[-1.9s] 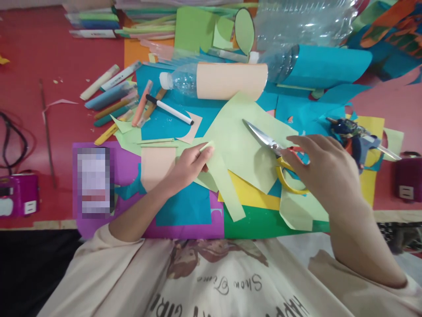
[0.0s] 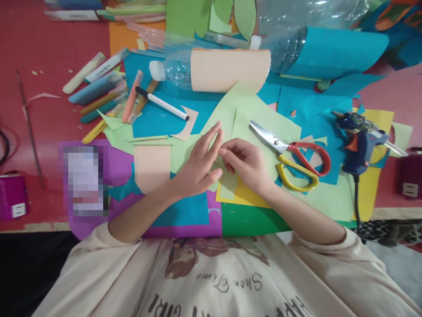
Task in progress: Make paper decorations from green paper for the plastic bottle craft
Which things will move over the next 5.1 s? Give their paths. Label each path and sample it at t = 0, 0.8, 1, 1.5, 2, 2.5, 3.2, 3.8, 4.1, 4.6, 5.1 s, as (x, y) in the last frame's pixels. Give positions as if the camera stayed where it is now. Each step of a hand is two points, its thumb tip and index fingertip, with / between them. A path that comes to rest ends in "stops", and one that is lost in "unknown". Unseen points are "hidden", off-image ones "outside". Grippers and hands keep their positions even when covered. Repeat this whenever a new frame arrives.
long light green paper strip: (230, 141) (230, 141) (230, 141) (230, 141) (232, 158) (217, 172) (210, 152) (221, 148) (234, 138) (240, 146) (241, 149)
right hand: (217, 150)/(221, 156) (221, 150)/(222, 152) (234, 140)/(236, 147) (268, 117)/(271, 117) (244, 133)/(237, 119) (245, 136)/(244, 131) (211, 173)/(233, 176) (219, 161)/(235, 171) (228, 153)/(228, 158) (232, 148)/(235, 158) (227, 151)/(232, 156)

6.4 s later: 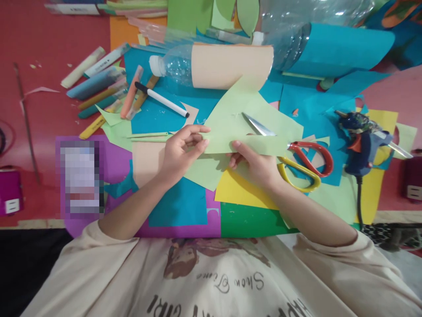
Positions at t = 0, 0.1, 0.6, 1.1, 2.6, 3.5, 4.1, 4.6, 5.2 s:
long light green paper strip: (244, 144) (244, 143) (243, 142) (243, 141) (242, 147) (224, 157) (216, 150) (220, 146) (220, 144)
left hand: (213, 141)/(210, 132) (212, 140)/(207, 131) (207, 142)/(206, 130) (210, 148)/(217, 139) (220, 146)/(221, 158) (220, 143)/(218, 158) (221, 149)/(225, 150) (210, 141)/(218, 145) (214, 143)/(214, 131)

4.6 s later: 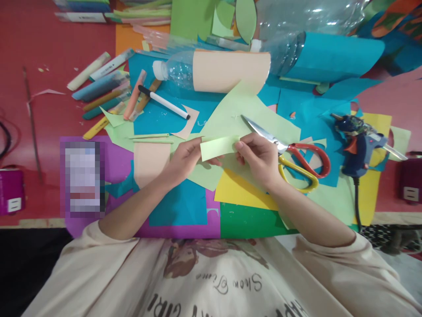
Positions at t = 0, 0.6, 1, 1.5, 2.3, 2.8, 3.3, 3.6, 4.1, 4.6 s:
long light green paper strip: (220, 147) (220, 145) (220, 145) (222, 147) (222, 146) (224, 150) (224, 163) (224, 164) (222, 163) (218, 166)
left hand: (210, 142)/(218, 146) (214, 144)/(214, 133) (214, 144)/(214, 134) (215, 145)/(216, 137) (214, 143)/(216, 137) (216, 145)/(217, 136) (213, 155)/(213, 159) (214, 151)/(221, 134) (231, 170)/(235, 167) (225, 164)/(229, 168)
right hand: (235, 143)/(238, 152) (234, 143)/(237, 154) (235, 141)/(238, 149) (235, 140)/(240, 151) (235, 141)/(243, 161) (235, 144)/(248, 164) (232, 147)/(228, 152) (227, 156)/(231, 161) (228, 152)/(233, 158) (226, 157)/(232, 158)

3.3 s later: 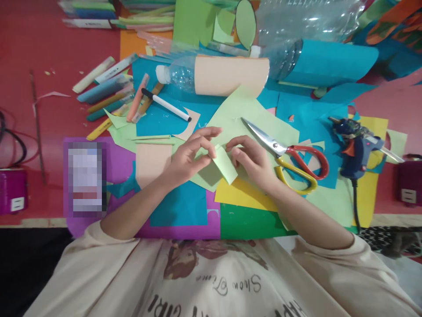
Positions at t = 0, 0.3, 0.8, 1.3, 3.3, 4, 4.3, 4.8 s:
scissors with red and yellow handles: (284, 151) (284, 151) (284, 151) (284, 151) (276, 193) stops
long light green paper strip: (224, 164) (224, 165) (223, 164) (219, 167) (214, 164) stops
left hand: (214, 157)/(214, 160) (215, 152)/(222, 136) (231, 171)/(235, 168) (225, 166)/(229, 170) (227, 158)/(227, 168) (226, 161)/(230, 169) (226, 162)/(231, 169) (226, 158)/(232, 168)
right hand: (232, 148)/(228, 153) (227, 157)/(232, 162) (228, 153)/(233, 159) (227, 158)/(232, 159) (270, 201)/(259, 194) unknown

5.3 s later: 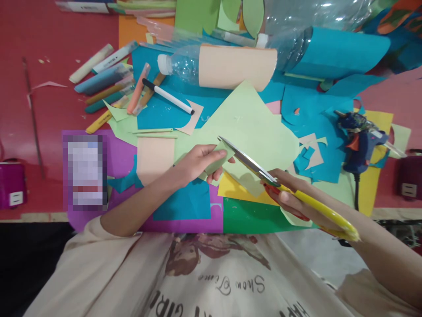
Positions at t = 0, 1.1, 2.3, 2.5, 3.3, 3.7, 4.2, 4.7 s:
scissors with red and yellow handles: (278, 186) (293, 137) stops
long light green paper strip: (216, 159) (217, 150) (226, 140) (230, 136) (224, 140) (224, 139) (233, 131) (223, 153)
left hand: (228, 152)/(234, 164) (225, 143)/(230, 151) (218, 140)/(222, 141) (219, 142)/(220, 139) (217, 140)/(222, 148) (223, 148)/(226, 143) (230, 172)/(238, 173) (226, 152)/(231, 130)
right hand: (272, 191)/(262, 189) (292, 147)/(300, 126) (230, 137)/(241, 136) (231, 137)/(242, 130) (237, 133)/(237, 140) (231, 140)/(227, 136) (239, 132)/(239, 116) (226, 150)/(226, 128)

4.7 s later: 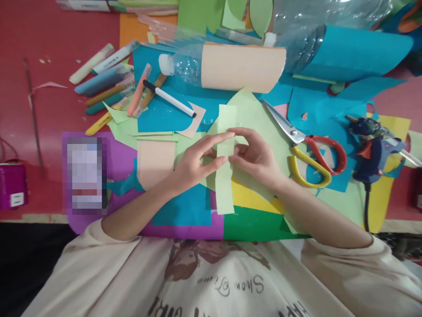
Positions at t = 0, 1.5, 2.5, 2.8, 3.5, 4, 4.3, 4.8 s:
scissors with red and yellow handles: (302, 142) hidden (272, 171) (272, 169) (272, 169) (272, 170) (272, 171) (302, 151)
long light green paper strip: (226, 159) (218, 163) (219, 174) (220, 174) (219, 174) (219, 174) (217, 178) (216, 183)
left hand: (228, 158)/(235, 135) (218, 164)/(225, 142) (218, 169)/(231, 150) (218, 169)/(231, 150) (218, 169)/(231, 149) (219, 169)/(231, 150) (219, 170)/(231, 150) (214, 161)/(222, 137)

